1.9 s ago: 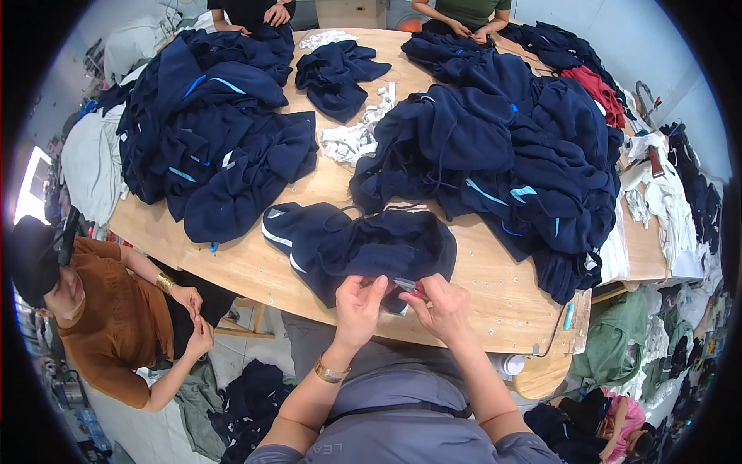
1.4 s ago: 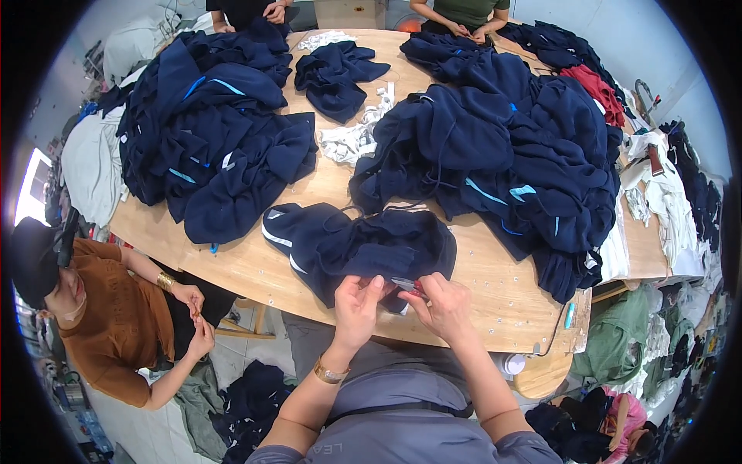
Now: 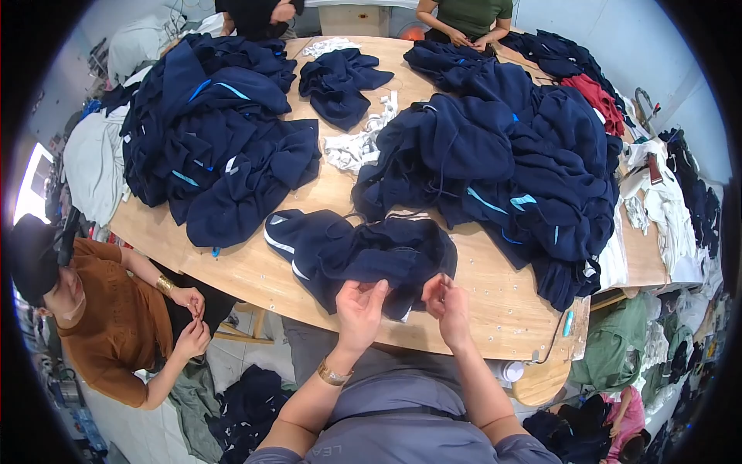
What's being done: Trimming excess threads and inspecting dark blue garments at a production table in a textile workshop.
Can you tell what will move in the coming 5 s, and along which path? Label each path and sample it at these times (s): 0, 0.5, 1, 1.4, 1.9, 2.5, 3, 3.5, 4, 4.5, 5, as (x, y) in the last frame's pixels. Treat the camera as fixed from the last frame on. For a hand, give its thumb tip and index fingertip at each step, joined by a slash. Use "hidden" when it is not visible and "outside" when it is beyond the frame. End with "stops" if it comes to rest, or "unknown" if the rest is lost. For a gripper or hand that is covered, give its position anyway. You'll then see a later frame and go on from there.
red-handled thread snips: (444, 287) (412, 291) (411, 290) (417, 286) (405, 300) (456, 293) (447, 290) (453, 296) (428, 293) (411, 297) (416, 287)
left hand: (384, 284)/(381, 271) (382, 284)/(379, 272) (383, 286)/(382, 275) (378, 284)/(380, 273) (375, 278)/(378, 267) (344, 272)/(363, 268) (413, 292)/(400, 287) (369, 265)/(401, 261) (377, 278)/(400, 279) (372, 271)/(392, 271) (372, 272)/(395, 273)
right hand: (439, 285)/(425, 297) (398, 300)/(423, 298) (398, 300)/(424, 299) (405, 294)/(425, 298) (402, 296)/(404, 273) (435, 286)/(430, 290) (426, 282)/(427, 293) (430, 289)/(429, 302) (399, 287)/(408, 287) (397, 313)/(411, 299) (404, 299)/(429, 296)

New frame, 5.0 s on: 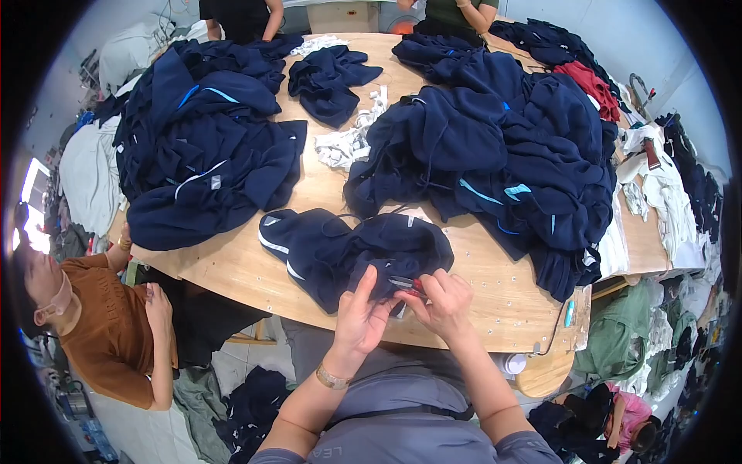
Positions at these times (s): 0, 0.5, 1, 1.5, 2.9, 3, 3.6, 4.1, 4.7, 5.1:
red-handled thread snips: (410, 283) (412, 285) (411, 288) (422, 289) (415, 286) (414, 286) (417, 288) (419, 286) (422, 272) (422, 281)
left hand: (364, 270)/(387, 270) (367, 272)/(389, 274) (372, 276)/(393, 278) (369, 274)/(396, 274) (379, 276)/(385, 274) (379, 277)/(385, 275) (371, 273)/(386, 271) (372, 275)/(388, 272) (372, 281)/(392, 281) (375, 274)/(387, 268)
right hand: (399, 295)/(424, 291) (401, 296)/(427, 293) (402, 300)/(426, 294) (398, 291)/(413, 294) (404, 295)/(430, 296) (404, 296)/(429, 296) (407, 298)/(429, 296) (406, 297)/(431, 297) (399, 283)/(415, 285) (403, 292)/(404, 296)

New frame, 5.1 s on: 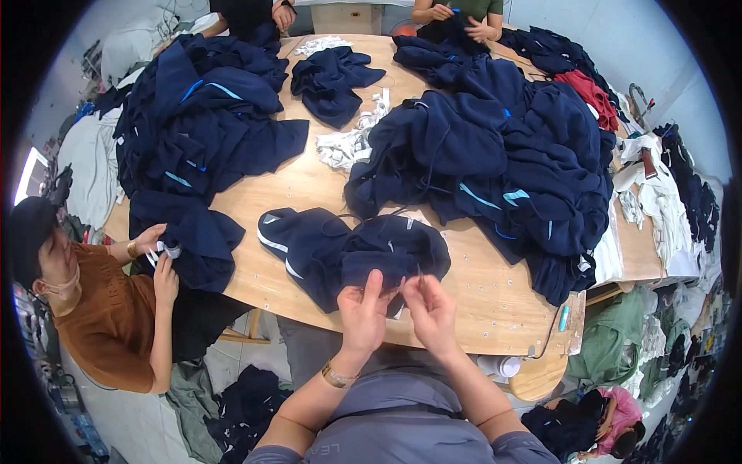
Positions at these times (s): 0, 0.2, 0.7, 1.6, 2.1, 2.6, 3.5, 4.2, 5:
red-handled thread snips: (421, 282) (423, 268) (434, 278) (410, 285) (414, 284) (412, 283) (410, 284) (412, 285) (396, 300)
right hand: (402, 293)/(403, 297) (403, 280)/(403, 279) (414, 292)/(416, 297) (400, 295)/(422, 291) (401, 294)/(423, 289) (399, 294)/(422, 290) (397, 296)/(422, 292) (400, 297)/(424, 291) (392, 303)/(396, 295)

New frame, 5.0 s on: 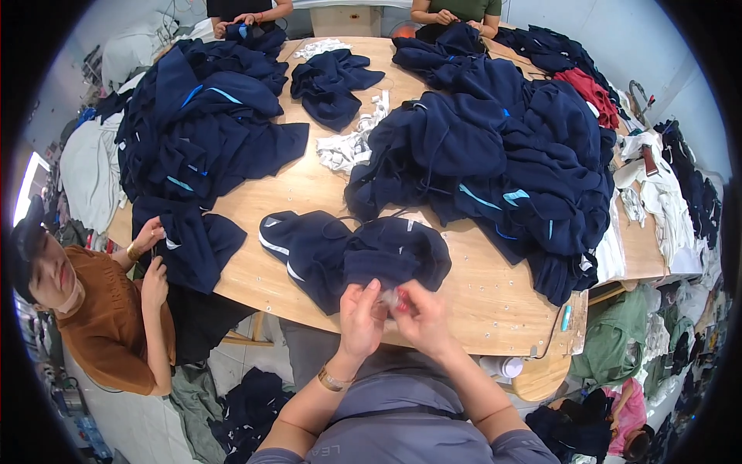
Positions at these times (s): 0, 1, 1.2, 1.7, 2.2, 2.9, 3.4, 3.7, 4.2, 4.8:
red-handled thread snips: (397, 302) (409, 288) (410, 288) (420, 281) (394, 296) (410, 291) (415, 285) (429, 269) (419, 272) (436, 259)
left hand: (367, 285)/(377, 282) (375, 275)/(381, 268) (375, 277)/(381, 268) (374, 276)/(385, 267) (370, 278)/(379, 271) (364, 271)/(374, 261) (369, 273)/(378, 263) (374, 274)/(387, 263) (374, 272)/(387, 264) (382, 274)/(389, 262)
right hand: (393, 304)/(396, 297) (398, 300)/(424, 296) (398, 301)/(423, 296) (401, 297)/(423, 292) (397, 299)/(398, 289) (398, 301)/(421, 297) (398, 297)/(420, 295) (404, 270)/(416, 257) (411, 266)/(407, 264) (419, 261)/(417, 256)

